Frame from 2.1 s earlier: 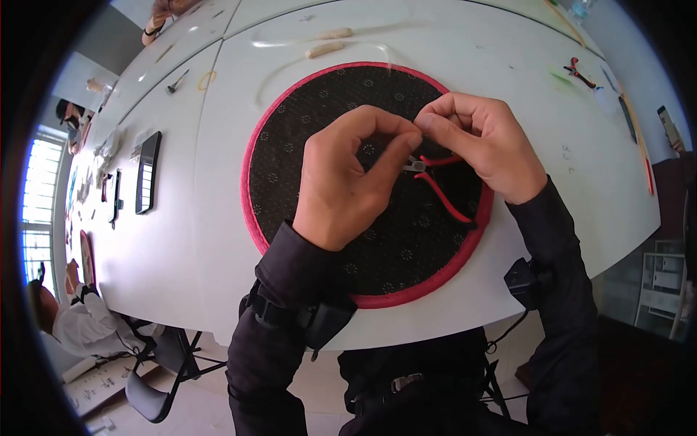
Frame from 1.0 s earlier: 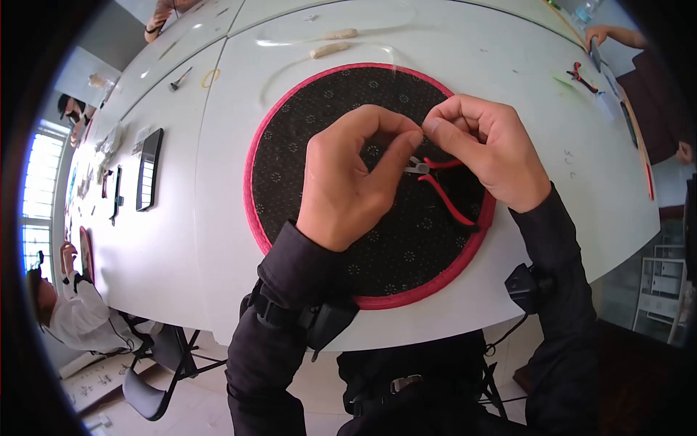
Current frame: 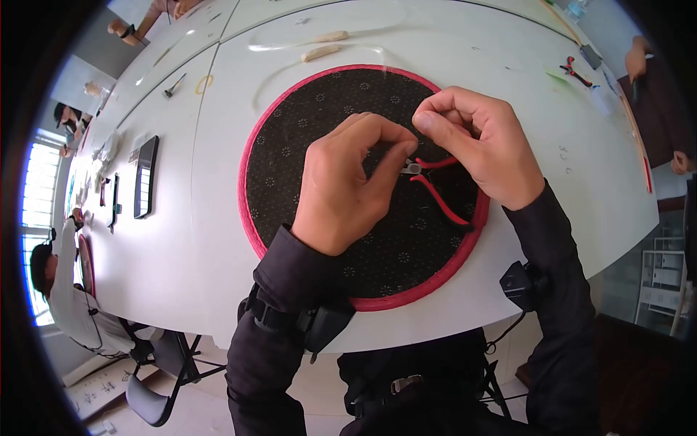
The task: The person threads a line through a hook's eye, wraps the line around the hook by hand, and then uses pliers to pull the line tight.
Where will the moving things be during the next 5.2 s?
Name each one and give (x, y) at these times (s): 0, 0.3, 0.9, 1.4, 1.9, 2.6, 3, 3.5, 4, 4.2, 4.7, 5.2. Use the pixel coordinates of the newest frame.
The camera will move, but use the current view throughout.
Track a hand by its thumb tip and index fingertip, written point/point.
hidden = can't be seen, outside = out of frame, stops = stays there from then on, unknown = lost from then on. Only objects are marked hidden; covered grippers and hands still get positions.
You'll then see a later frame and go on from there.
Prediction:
small metal fishing hook: (417, 138) (415, 133) (401, 124) (420, 140) (408, 125) (419, 141) (417, 134) (400, 124) (418, 135) (411, 127) (404, 129) (423, 140)
left hand: (405, 149)/(402, 142) (401, 142)/(397, 137) (391, 132)/(387, 125) (409, 149)/(405, 143) (396, 133)/(395, 130) (400, 149)/(399, 144) (405, 146)/(399, 138) (389, 132)/(385, 127) (402, 145)/(401, 139) (399, 139)/(395, 132) (390, 139)/(386, 134) (409, 150)/(403, 143)
right hand: (423, 119)/(423, 123) (422, 120)/(421, 127) (414, 141)/(415, 142) (420, 121)/(420, 124) (413, 129)/(414, 134) (420, 120)/(418, 122) (419, 124)/(412, 127) (410, 135)/(414, 135) (419, 119)/(412, 120) (416, 126)/(411, 130) (416, 133)/(417, 134) (421, 115)/(414, 119)

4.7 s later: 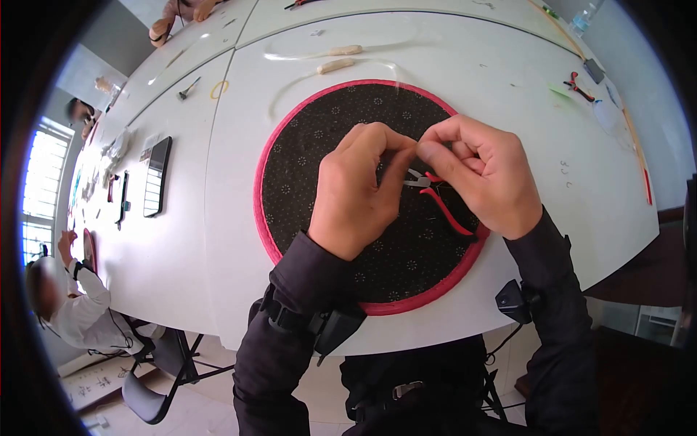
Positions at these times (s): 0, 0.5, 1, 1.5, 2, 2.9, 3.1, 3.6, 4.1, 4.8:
red-handled flat-nose pliers: (440, 198) (440, 198) (440, 198) (440, 198) (440, 198) (440, 198) (440, 198) (477, 181) (449, 158) (445, 159)
small metal fishing hook: (417, 145) (434, 156) (418, 137) (434, 160) (441, 161) (397, 133) (393, 127) (391, 117) (401, 126) (399, 124)
thin clear fishing line: hidden hidden (419, 140) hidden hidden (411, 157) (410, 151) (408, 150) (413, 149) (403, 124)
left hand: (403, 154)/(400, 149) (421, 165)/(416, 159) (404, 147)/(402, 143) (417, 167)/(417, 161) (423, 167)/(429, 162) (387, 128)/(390, 135) (382, 123)/(390, 129) (380, 121)/(387, 115) (390, 128)/(398, 122) (391, 129)/(396, 122)
right hand: (428, 150)/(429, 150) (434, 134)/(426, 136) (423, 148)/(420, 152) (434, 141)/(430, 139) (439, 139)/(426, 146) (435, 179)/(433, 183) (469, 176)/(471, 141) (479, 207)/(499, 184) (451, 168)/(448, 166) (443, 166)/(446, 180)

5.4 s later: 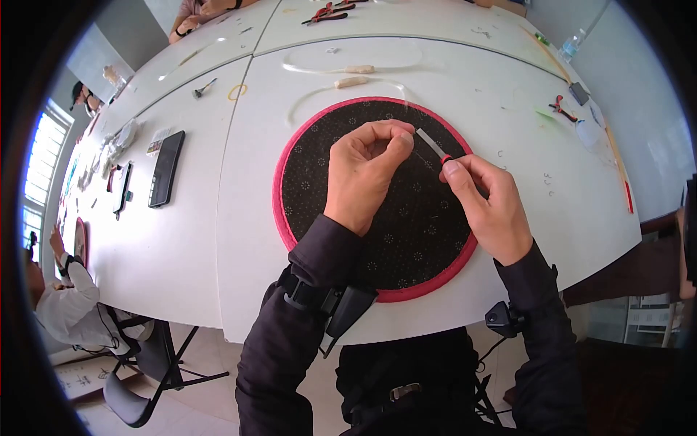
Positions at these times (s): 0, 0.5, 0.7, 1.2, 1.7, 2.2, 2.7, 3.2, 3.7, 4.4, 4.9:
red-handled flat-nose pliers: (449, 162) (486, 154) (514, 153) (557, 175) (561, 185) (497, 169) (489, 160) (478, 212) (475, 200) (491, 209) (487, 145)
small metal fishing hook: (414, 133) (415, 140) (416, 143) (417, 149) (419, 147) (449, 172) (452, 171) (446, 159) (444, 160) (444, 153) (455, 163)
thin clear fishing line: (416, 132) (435, 131) (443, 135) (454, 147) (452, 150) (462, 175) (460, 174) (462, 162) (452, 160) (460, 162) (457, 166)
left hand: (409, 134)/(411, 132) (409, 141)/(414, 140) (409, 145)/(414, 145) (413, 150)/(418, 149) (415, 149)/(416, 148) (444, 177)/(441, 174) (446, 169)/(441, 170) (440, 160)/(435, 158) (438, 162)/(433, 158) (437, 156)/(433, 151) (448, 166)/(446, 161)
right hand: (448, 165)/(449, 182) (485, 155)/(481, 176) (513, 154)/(505, 179) (558, 173)/(548, 193) (560, 186)/(551, 205) (483, 179)/(476, 175) (477, 169)/(473, 182) (485, 207)/(459, 227) (473, 200)/(456, 228) (491, 209)/(470, 225) (467, 161)/(459, 158)

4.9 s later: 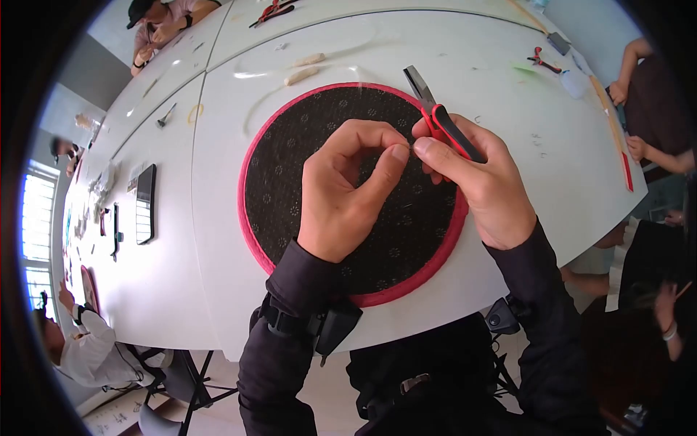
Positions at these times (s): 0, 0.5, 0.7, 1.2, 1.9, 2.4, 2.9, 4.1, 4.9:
red-handled flat-nose pliers: (441, 118) (438, 120) (436, 121) (436, 119) (437, 117) (446, 115) (437, 125) (448, 178) (445, 179)
left hand: (401, 152)/(399, 145) (402, 151)/(400, 148) (402, 152)/(397, 149) (401, 149)/(399, 145) (407, 157)/(408, 142) (402, 157)/(401, 146) (408, 165)/(402, 155) (397, 154)/(392, 156) (394, 154)/(391, 159)
right hand: (422, 142)/(417, 138) (417, 142)/(411, 141) (415, 143)/(410, 142) (422, 146)/(411, 139) (427, 141)/(412, 134) (427, 140)/(421, 130) (426, 152)/(421, 138) (444, 181)/(444, 186) (438, 184)/(443, 189)

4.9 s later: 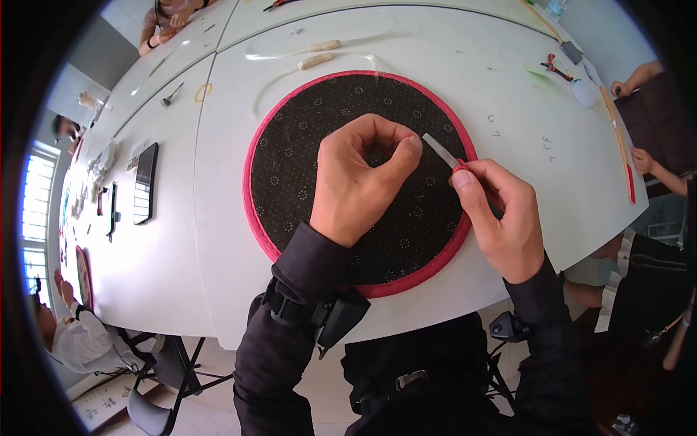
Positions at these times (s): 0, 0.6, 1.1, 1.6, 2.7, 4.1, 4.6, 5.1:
red-handled flat-nose pliers: (463, 172) (461, 167) (464, 138) (471, 135) (464, 134) hidden (448, 178) (448, 178)
small metal fishing hook: (421, 138) (416, 135) (443, 149) (448, 149) (440, 151) (535, 190) (550, 173) (558, 163)
thin clear fishing line: (424, 136) (421, 132) (433, 141) (446, 152) hidden hidden hidden hidden
left hand: (414, 142)/(409, 148) (409, 141)/(406, 143) (434, 155)/(433, 157) (432, 154)/(435, 155) (418, 149)/(432, 154) (507, 192)/(503, 187) (418, 146)/(418, 132) (406, 142)/(407, 132)
right hand: (457, 175)/(459, 182) (455, 171)/(456, 181) (454, 148)/(447, 161) (459, 144)/(452, 160) (451, 149)/(445, 157) (536, 193)/(533, 187) (596, 176)/(600, 178) (573, 171)/(571, 166)

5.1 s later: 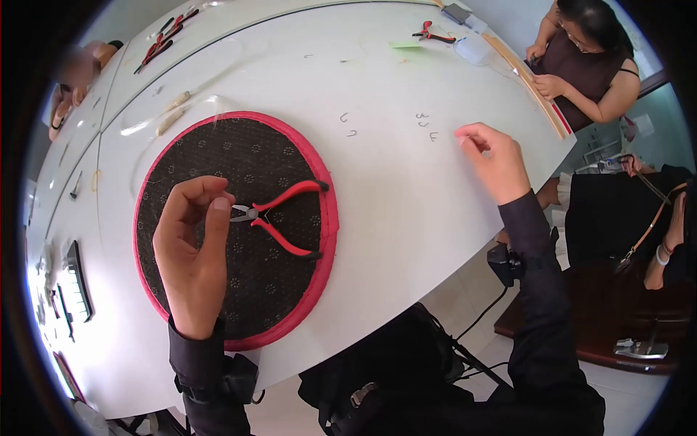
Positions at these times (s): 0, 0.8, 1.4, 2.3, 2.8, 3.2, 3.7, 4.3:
left hand: (221, 201)/(223, 187) (219, 198)/(222, 187) (175, 197)/(176, 186) (203, 188)/(225, 191) (251, 222)/(284, 234) (263, 219)/(288, 239) (294, 213)/(296, 210) (340, 132)/(340, 131)
right hand: (461, 141)/(459, 134) (457, 153)/(447, 142) (353, 132)/(350, 124) (238, 178)/(250, 171) (305, 216)/(317, 208) (323, 219)/(323, 195) (381, 116)/(362, 133) (402, 114)/(397, 129)

